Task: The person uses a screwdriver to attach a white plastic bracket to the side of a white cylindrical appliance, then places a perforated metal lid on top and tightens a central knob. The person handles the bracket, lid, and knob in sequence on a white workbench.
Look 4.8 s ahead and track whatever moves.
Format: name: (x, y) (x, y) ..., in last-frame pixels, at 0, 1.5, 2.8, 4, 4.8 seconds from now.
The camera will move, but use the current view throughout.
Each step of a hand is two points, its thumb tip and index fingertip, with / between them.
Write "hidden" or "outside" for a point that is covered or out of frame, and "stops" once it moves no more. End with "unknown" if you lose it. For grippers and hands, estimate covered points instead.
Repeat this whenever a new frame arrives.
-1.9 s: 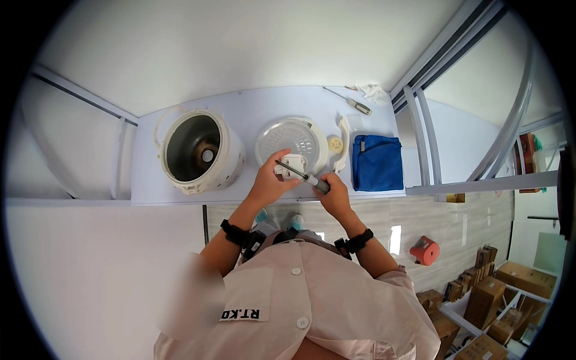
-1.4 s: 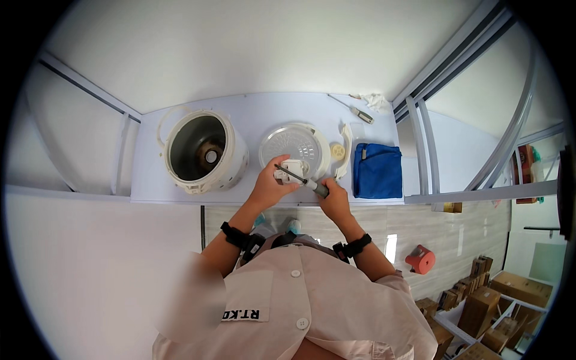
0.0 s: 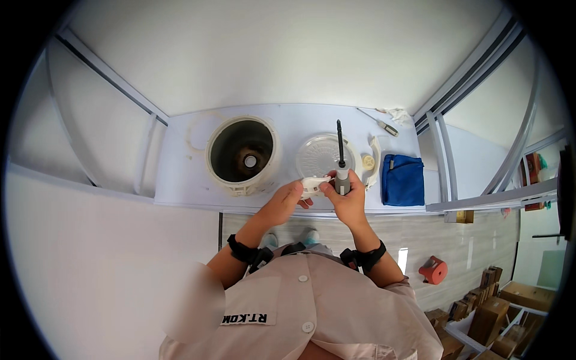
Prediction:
grey-handled screwdriver with black shaft: (342, 166) (277, 178) stops
white plastic bracket: (313, 185) (253, 202) (252, 199) (250, 200) (242, 192)
left hand: (300, 182)/(315, 185) (245, 204)/(239, 192) (246, 200)/(239, 182) (242, 202)/(239, 190) (237, 199)/(235, 186)
right hand: (322, 185)/(328, 177) (263, 199)/(272, 195) (263, 194)/(271, 191) stops

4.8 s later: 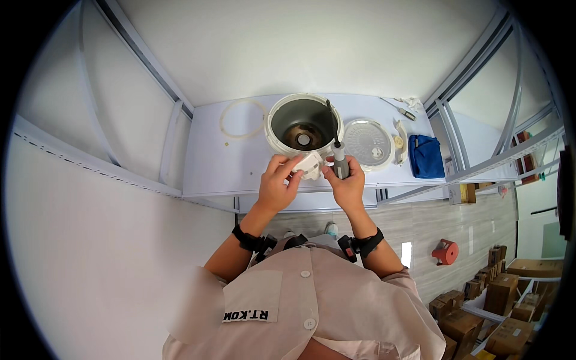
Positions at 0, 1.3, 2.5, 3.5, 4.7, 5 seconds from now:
grey-handled screwdriver with black shaft: (337, 147) (323, 162) (329, 151) (328, 145) (326, 143) (331, 146)
white plastic bracket: (308, 164) (307, 176) (311, 166) (312, 163) stops
left hand: (301, 172)/(301, 158) (302, 181)/(299, 171) (309, 176)/(301, 158) (309, 170)/(309, 160) (314, 169)/(310, 159) (315, 168)/(312, 155)

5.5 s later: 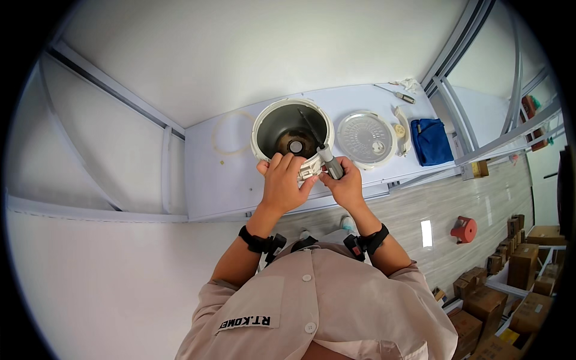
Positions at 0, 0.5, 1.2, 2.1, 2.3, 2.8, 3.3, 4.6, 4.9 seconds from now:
grey-handled screwdriver with black shaft: (322, 148) (330, 142) (342, 151) (372, 165) (388, 174) (426, 217) (417, 237) (440, 249) (434, 247)
right hand: (320, 175)/(326, 168) (323, 168)/(330, 164) (329, 173)/(337, 170) (354, 190)/(363, 181) (366, 203)/(374, 191) (408, 242)/(415, 232) (415, 258)/(423, 246) (442, 267)/(452, 254) (438, 264)/(447, 251)

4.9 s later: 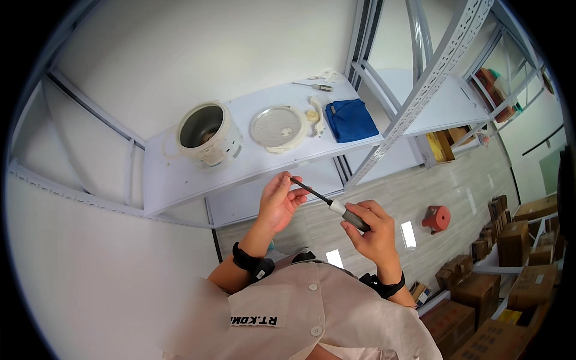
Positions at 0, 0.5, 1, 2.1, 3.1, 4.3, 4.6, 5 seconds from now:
grey-handled screwdriver with black shaft: (331, 203) (279, 196) (235, 185) stops
left hand: (285, 177)/(291, 176) (245, 173)/(250, 173) (222, 163)/(227, 166) (227, 166)/(235, 166) (229, 170)/(236, 171) stops
right hand: (345, 223)/(349, 206) (299, 222)/(295, 198) (250, 216)/(244, 191) (234, 206)/(242, 192) (240, 206)/(248, 196) (233, 208)/(241, 197) (239, 204)/(247, 195) (227, 209)/(238, 194)

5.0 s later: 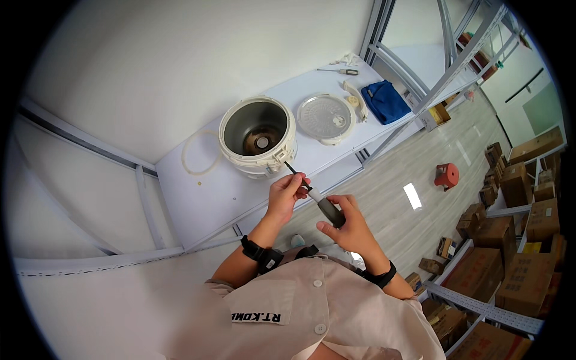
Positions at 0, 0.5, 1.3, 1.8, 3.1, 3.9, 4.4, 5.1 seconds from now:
grey-handled screwdriver with black shaft: (312, 191) (311, 190) (311, 190) (312, 188) (312, 194) (340, 177) (370, 135) (360, 123)
left hand: (296, 175)/(303, 176) (298, 175)/(303, 177) (296, 177)/(302, 174) (297, 177)/(303, 174) (301, 180)/(306, 178) (315, 166)/(321, 164) (314, 135)/(294, 141) (311, 141)/(304, 145)
right hand: (323, 218)/(329, 197) (331, 208)/(330, 200) (327, 212)/(332, 195) (325, 212)/(330, 195) (320, 222)/(326, 208) (346, 200)/(350, 192) (374, 148)/(378, 147) (367, 134)/(369, 131)

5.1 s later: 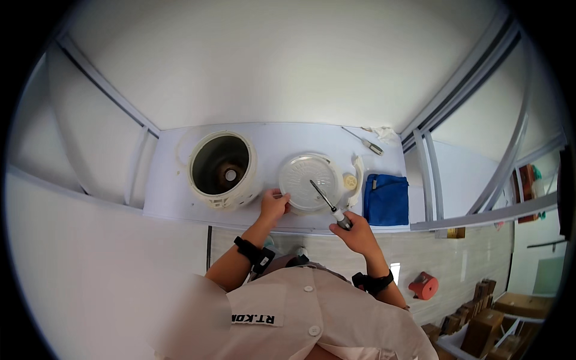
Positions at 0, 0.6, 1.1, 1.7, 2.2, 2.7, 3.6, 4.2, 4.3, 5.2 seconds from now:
grey-handled screwdriver with black shaft: (335, 211) (337, 208) (351, 199) (362, 176) (345, 161) (284, 148) (263, 153) (252, 155) stops
perforated round metal lid: (308, 182) (311, 176) (319, 180) (316, 180) (284, 173) (224, 170) (216, 164) stops
left hand: (289, 194)/(283, 192) (292, 194)/(289, 191) (298, 203)/(297, 198) (295, 207)/(290, 192) (267, 209)/(242, 166) (204, 180)/(196, 161) stops
right hand: (331, 227)/(339, 223) (332, 226)/(340, 224) (339, 213)/(339, 214) (343, 197)/(346, 197) (325, 188)/(330, 165) (269, 173)/(274, 159) (254, 178)/(265, 161) (253, 176)/(258, 158) stops

